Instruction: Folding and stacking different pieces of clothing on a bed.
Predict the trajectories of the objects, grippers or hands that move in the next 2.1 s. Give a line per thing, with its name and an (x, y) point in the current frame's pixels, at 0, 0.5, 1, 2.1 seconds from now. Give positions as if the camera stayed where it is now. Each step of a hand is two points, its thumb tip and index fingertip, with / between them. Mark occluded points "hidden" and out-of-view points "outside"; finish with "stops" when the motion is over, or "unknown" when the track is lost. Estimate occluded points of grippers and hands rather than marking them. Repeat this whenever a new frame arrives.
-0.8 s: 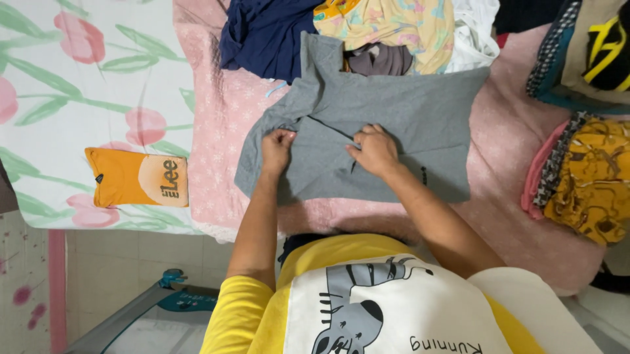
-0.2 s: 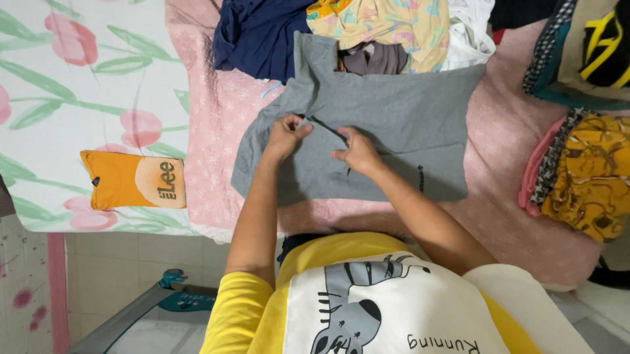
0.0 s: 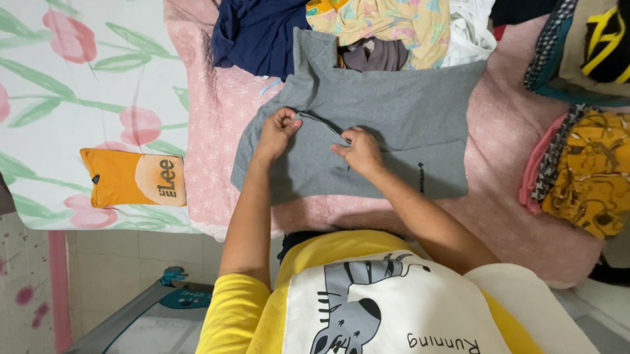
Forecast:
gray t-shirt: (366, 118) (365, 121) (359, 122) (372, 134)
left hand: (300, 123)/(296, 121) (278, 160)/(274, 168) (277, 147)/(275, 149) (285, 61)/(288, 55)
right hand: (333, 148)/(343, 137) (333, 187)/(321, 180) (337, 188)/(324, 178) (452, 100)/(453, 85)

